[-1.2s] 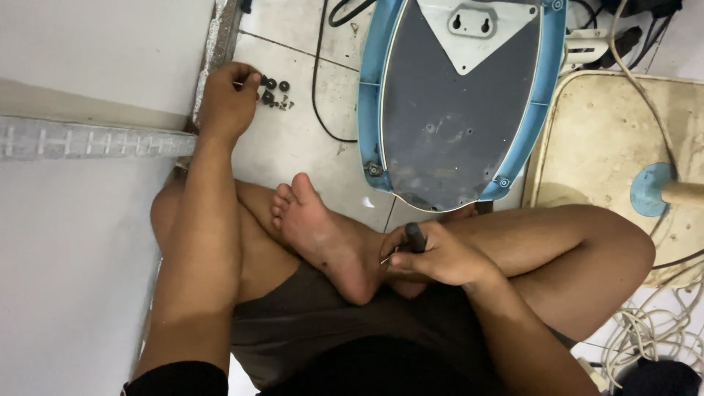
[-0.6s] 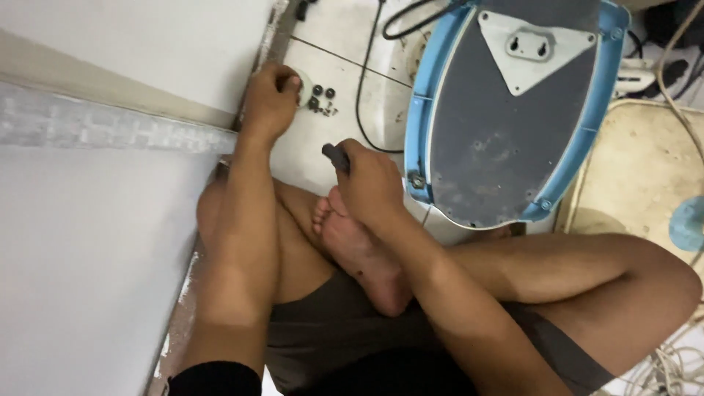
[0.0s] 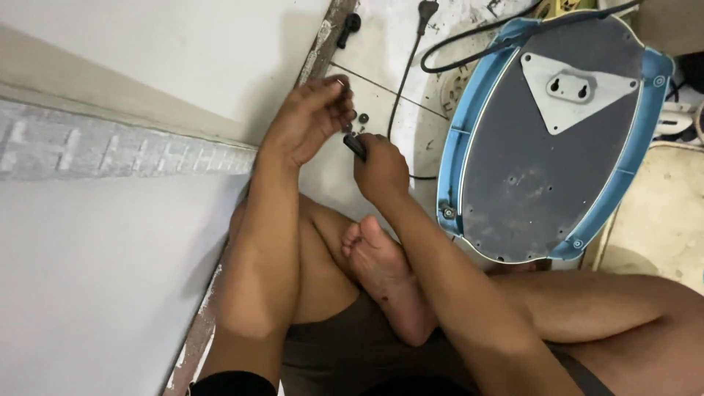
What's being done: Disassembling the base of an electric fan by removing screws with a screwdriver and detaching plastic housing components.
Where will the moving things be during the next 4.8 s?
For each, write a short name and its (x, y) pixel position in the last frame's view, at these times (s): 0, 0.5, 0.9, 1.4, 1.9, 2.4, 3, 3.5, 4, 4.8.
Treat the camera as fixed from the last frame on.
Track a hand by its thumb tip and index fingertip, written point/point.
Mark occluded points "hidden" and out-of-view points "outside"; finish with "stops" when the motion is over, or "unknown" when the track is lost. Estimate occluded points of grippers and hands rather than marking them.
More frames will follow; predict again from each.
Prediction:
black-handled screwdriver: (355, 146) (516, 198) (605, 308) (614, 284) (596, 237) (593, 234) (590, 229) (584, 229) outside (665, 269)
small black rubber foot: hidden (431, 151) (553, 288) (576, 281) (572, 239) (567, 237) (566, 234) (568, 237) (570, 240) (575, 242)
left hand: (338, 88)/(346, 82) (419, 154)/(432, 146) (545, 282)/(547, 272) (537, 282)/(542, 265) (526, 277)/(535, 259) (528, 277)/(538, 260) (530, 275)/(538, 259) (566, 251)/(571, 234) (571, 250)/(571, 236) (577, 253)/(573, 239)
right hand: (362, 151)/(362, 145) (474, 196)/(485, 169) (560, 299)/(569, 278) (595, 293)/(596, 274) (583, 251)/(583, 248) (574, 249)/(585, 246) (576, 244)/(585, 249) (571, 241)/(579, 244) (701, 261)/(687, 277) (651, 252)/(643, 267)

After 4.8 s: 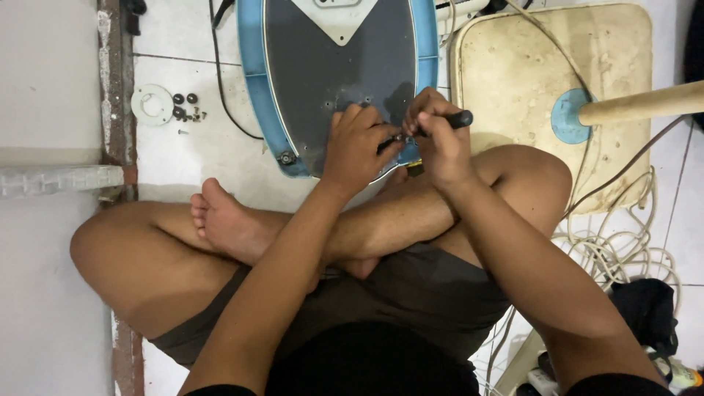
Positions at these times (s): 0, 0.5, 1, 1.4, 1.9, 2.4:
black-handled screwdriver: (443, 123) (436, 132) (435, 136) (425, 133) (423, 133) (418, 138)
right hand: (423, 113)/(432, 130) (405, 126)/(416, 145) (417, 112)/(414, 142) (410, 120)/(415, 123) (412, 142)/(425, 120) (411, 143)/(416, 130)

